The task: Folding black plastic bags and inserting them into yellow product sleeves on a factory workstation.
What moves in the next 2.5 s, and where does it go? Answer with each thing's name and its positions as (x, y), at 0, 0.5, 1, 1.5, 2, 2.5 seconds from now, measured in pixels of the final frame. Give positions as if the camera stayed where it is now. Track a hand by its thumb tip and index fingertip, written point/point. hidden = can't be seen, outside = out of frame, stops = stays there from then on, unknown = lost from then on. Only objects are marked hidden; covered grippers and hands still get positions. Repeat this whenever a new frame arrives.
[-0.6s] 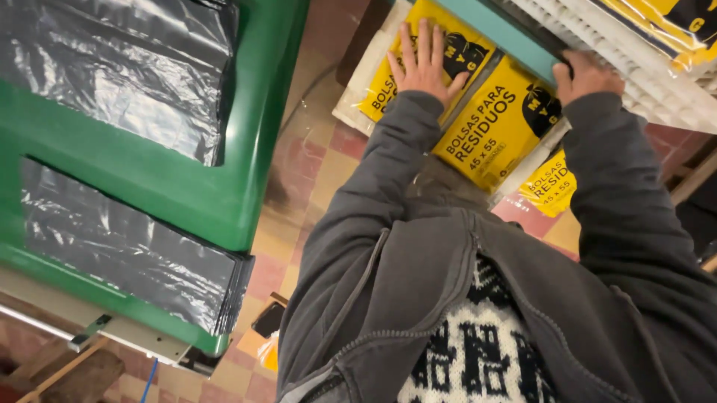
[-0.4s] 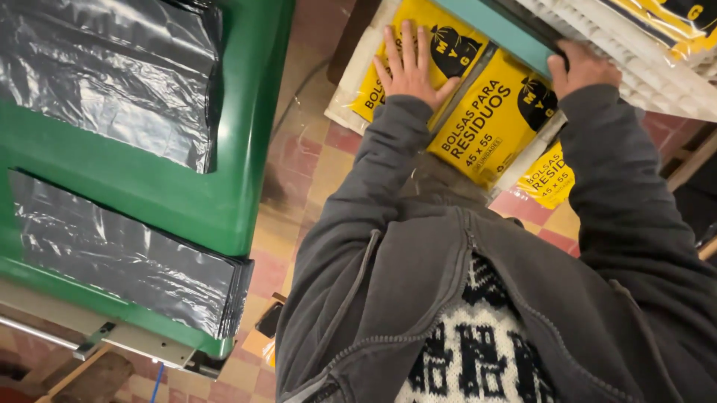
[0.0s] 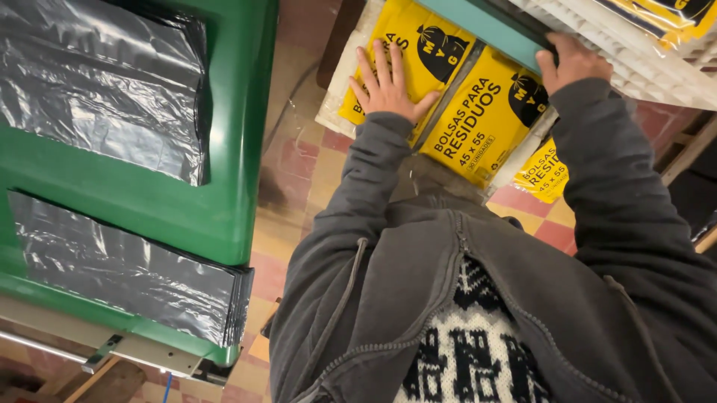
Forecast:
yellow pack of trash bags: (407, 69) (407, 69) (407, 69) (419, 75) (426, 75) (412, 85)
yellow pack of trash bags: (486, 115) (486, 115) (486, 115) (486, 115) (486, 115) (516, 146)
teal heat sealer arm: (485, 22) (480, 20) (490, 17) (495, 17) (536, 34) (536, 34)
left hand: (438, 91)/(391, 43) (459, 108)/(417, 59) (486, 158)/(486, 104) (421, 75)/(381, 36) (416, 56)/(399, 39) (399, 70)/(391, 54)
right hand: (542, 54)/(552, 38) (540, 53)/(551, 39) (543, 51)/(552, 42) (549, 53)/(558, 45) (547, 105)/(570, 89) (540, 140)/(549, 120)

